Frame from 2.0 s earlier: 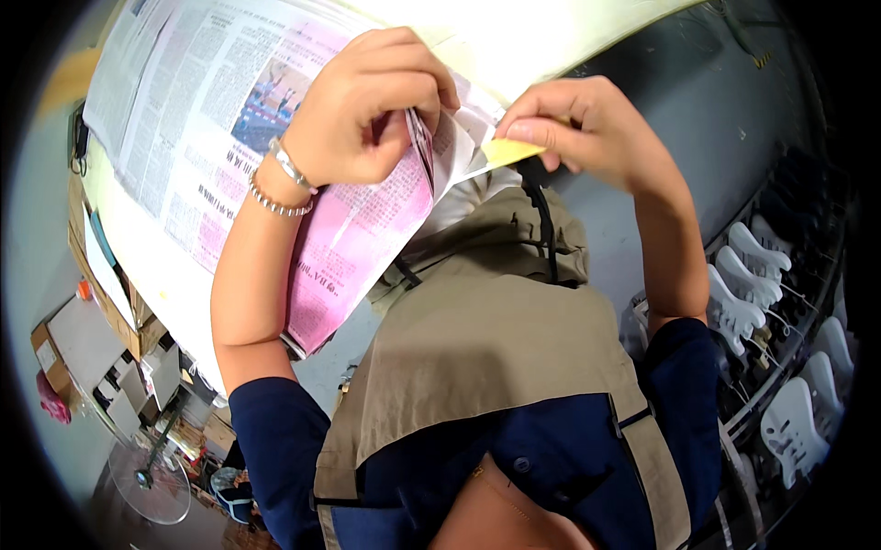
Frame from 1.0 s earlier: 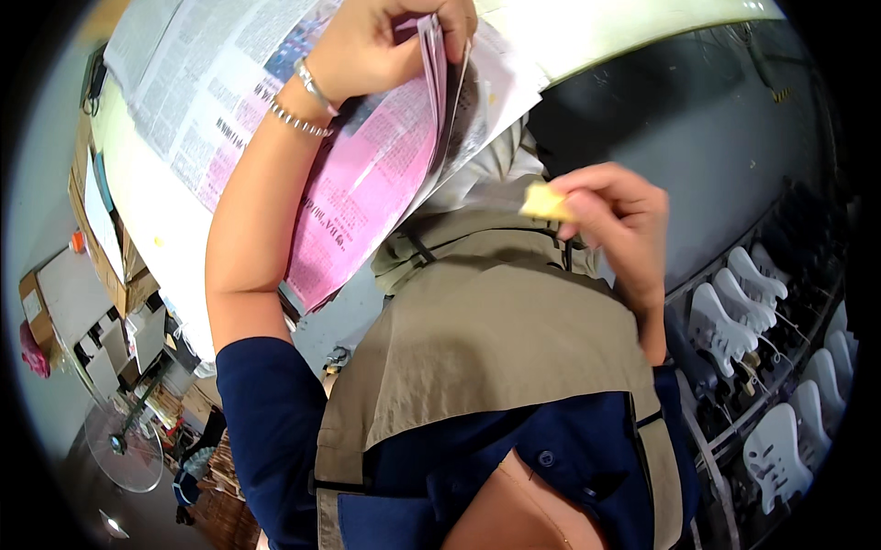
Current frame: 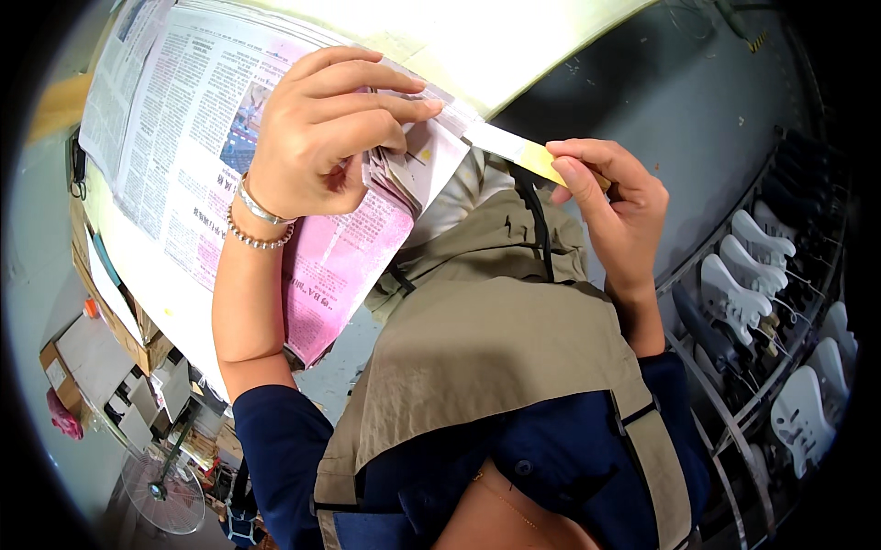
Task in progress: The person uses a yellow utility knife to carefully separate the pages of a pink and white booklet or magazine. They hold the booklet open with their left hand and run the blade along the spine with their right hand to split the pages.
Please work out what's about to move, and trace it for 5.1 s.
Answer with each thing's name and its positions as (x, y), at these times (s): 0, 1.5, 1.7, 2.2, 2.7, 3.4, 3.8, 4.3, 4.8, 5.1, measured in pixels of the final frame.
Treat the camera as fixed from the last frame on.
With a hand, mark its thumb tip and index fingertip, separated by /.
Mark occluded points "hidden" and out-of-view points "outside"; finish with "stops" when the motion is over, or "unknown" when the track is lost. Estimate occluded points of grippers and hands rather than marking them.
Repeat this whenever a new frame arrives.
yellow utility knife: (537, 159) (508, 118) (473, 179) (340, 364) (545, 168) (527, 145) (526, 141) stops
pink and white newspaper stack: (268, 179) (263, 181) (269, 188) (271, 219) (266, 193) (266, 179) stops
left hand: (395, 178)/(371, 144) (387, 170)/(396, 136) (395, 166)/(397, 136) (255, 87)/(325, 89) (392, 148)/(383, 131) (395, 178)/(367, 139) (379, 184)/(358, 144) (365, 154)/(370, 143) stops
right hand: (558, 161)/(552, 147) (506, 96)/(503, 105) (470, 163)/(469, 168) (350, 373)/(338, 357) (572, 173)/(558, 151) (552, 150)/(541, 131) (554, 146)/(541, 127) (553, 141)/(539, 122) unknown

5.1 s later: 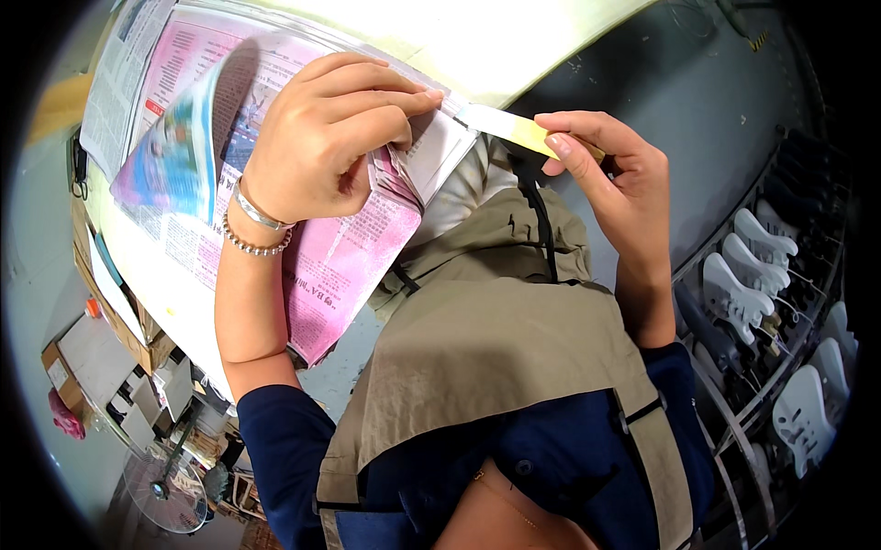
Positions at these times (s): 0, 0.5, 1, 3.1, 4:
yellow utility knife: (529, 133) (527, 134) (523, 142) (848, 257) (518, 62)
pink and white newspaper stack: (268, 179) (269, 180) (269, 178) (230, 159) (246, 181)
left hand: (366, 154)/(372, 141) (364, 157)/(372, 141) (371, 158)/(374, 142) (351, 165)/(356, 147) (360, 172)/(358, 137)
right hand: (555, 135)/(542, 120) (553, 138)/(538, 119) (547, 144)/(532, 123) (797, 440)/(742, 522) (442, 157)/(461, 112)

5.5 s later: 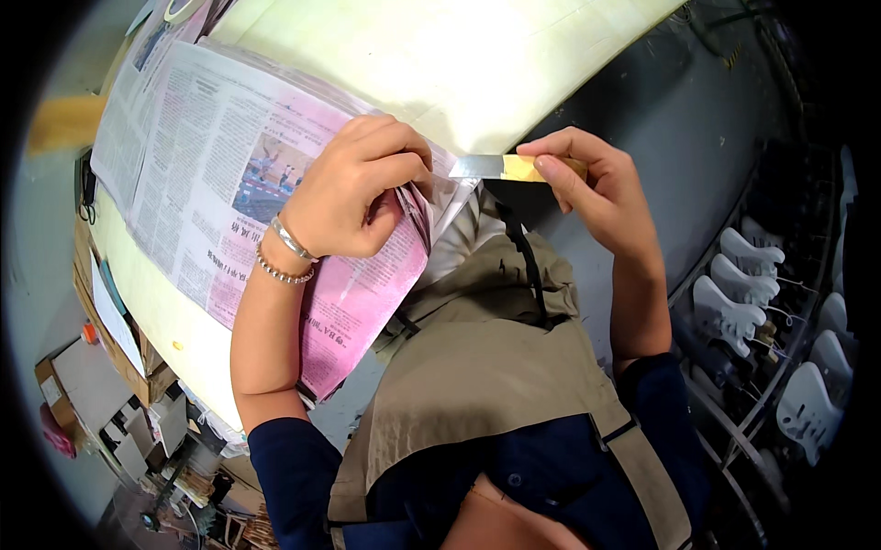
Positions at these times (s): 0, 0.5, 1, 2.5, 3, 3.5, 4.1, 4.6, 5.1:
yellow utility knife: (519, 168) (504, 148) (477, 149) (487, 165) (473, 177) (428, 253) (355, 395) (465, 285) (475, 232)
pink and white newspaper stack: (282, 220) (281, 220) (283, 223) (280, 230) (285, 229) (284, 241) (292, 278) (302, 270) (287, 248)
left hand: (393, 204)/(411, 192) (394, 203)/(411, 193) (385, 200)/(422, 189) (369, 201)/(405, 195) (379, 205)/(410, 191) (405, 185)/(383, 182) (290, 113)/(321, 137) (259, 107)/(283, 120) (397, 185)/(373, 185)
right hand: (539, 161)/(523, 148) (506, 127)/(496, 140) (473, 132)/(471, 139) (491, 143)/(483, 148) (472, 160)/(466, 167) (430, 245)/(433, 246) (355, 394)/(356, 387) (482, 277)/(468, 268) (493, 233)/(481, 219)

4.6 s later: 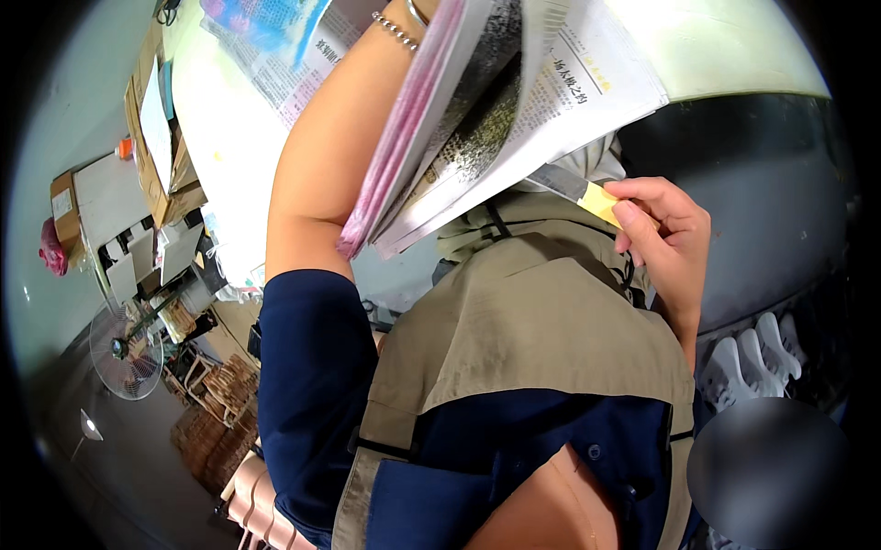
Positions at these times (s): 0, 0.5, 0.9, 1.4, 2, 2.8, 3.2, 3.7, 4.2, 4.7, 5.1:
yellow utility knife: (596, 201) (627, 156) (641, 163) (665, 163) (660, 163) (691, 120) (653, 99) (628, 128) (425, 238) (643, 183) (687, 153)
pink and white newspaper stack: (440, 96) (443, 60) (460, 38) (464, 29) (452, 37) (455, 36) (449, 39) (443, 51) (423, 93) (447, 71) (460, 43)
left hand: outside (594, 63)/(565, 50) (550, 46)/(589, 54) (577, 106)/(559, 65) (563, 94)/(560, 70) (583, 126)/(568, 71) (566, 95)/(578, 71) (604, 97)/(581, 67) outside (590, 12)/(574, 20) (595, 111)/(564, 65)
right hand: (618, 201)/(607, 186) (644, 167)/(635, 148) (654, 176)/(651, 155) (677, 177)/(675, 159) (671, 176)/(671, 156) (709, 109)/(693, 107) (662, 80)/(650, 87) (636, 118)/(629, 127) (431, 244)/(432, 238) (657, 187)/(648, 171) (703, 163)/(700, 149)

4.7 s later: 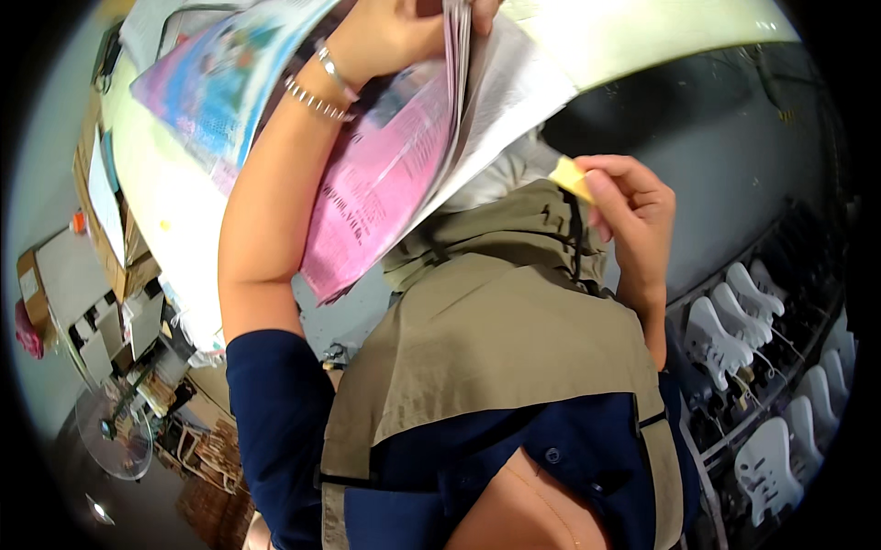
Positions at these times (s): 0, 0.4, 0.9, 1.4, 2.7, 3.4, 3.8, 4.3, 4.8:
yellow utility knife: (569, 176) (609, 136) (606, 129) (617, 130) (628, 100) (579, 96) (570, 91) (592, 82) (575, 55)
pink and white newspaper stack: (351, 110) (360, 80) (353, 74) (358, 73) (360, 72) (353, 75) stops
left hand: (476, 21)/(470, 32) (500, 117)/(469, 78) (487, 120)/(465, 82) (497, 131)/(465, 82) (484, 128)/(472, 79) (452, 89)/(475, 73) (454, 78)/(484, 73) (455, 78)/(482, 72) (450, 72)/(471, 73)
right hand: (584, 177)/(572, 164) (628, 141)/(622, 128) (622, 133)/(616, 120) (634, 136)/(629, 122) (632, 139)/(612, 108) (516, 136)/(549, 99) (508, 133)/(538, 101) (510, 127)/(547, 100) (508, 96)/(525, 86)

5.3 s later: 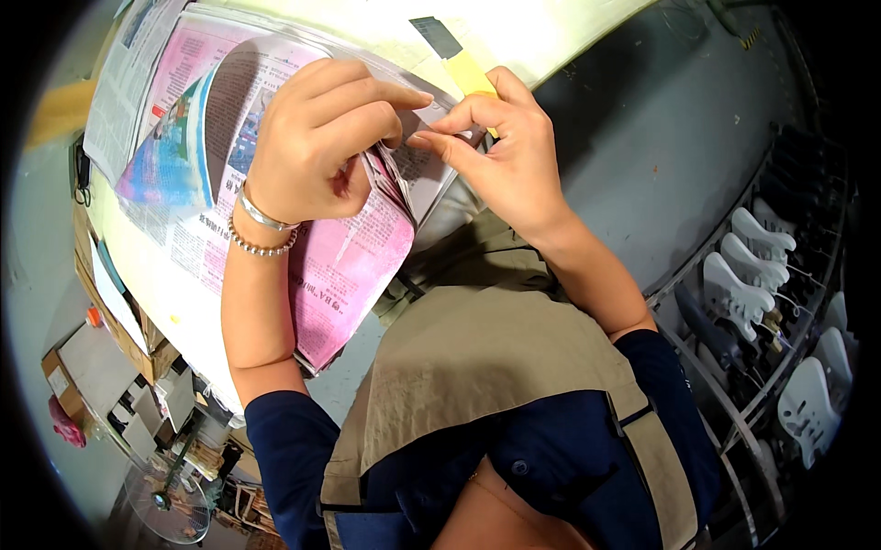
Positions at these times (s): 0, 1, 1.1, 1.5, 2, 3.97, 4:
yellow utility knife: (467, 73) (477, 70) (478, 71) (479, 71) (481, 73) (498, 81) (506, 83)
left hand: (386, 183)/(362, 138) (379, 157)/(365, 142) (367, 146)/(371, 139) (379, 136)/(389, 125) (370, 142)/(378, 133) (380, 148)/(427, 122) (380, 149)/(428, 121)
right hand: (418, 146)/(438, 134) (424, 139)/(444, 130) (425, 140)/(445, 129) (423, 142)/(447, 128) (422, 144)/(449, 127) (441, 161)/(475, 140) (454, 155)/(484, 137)

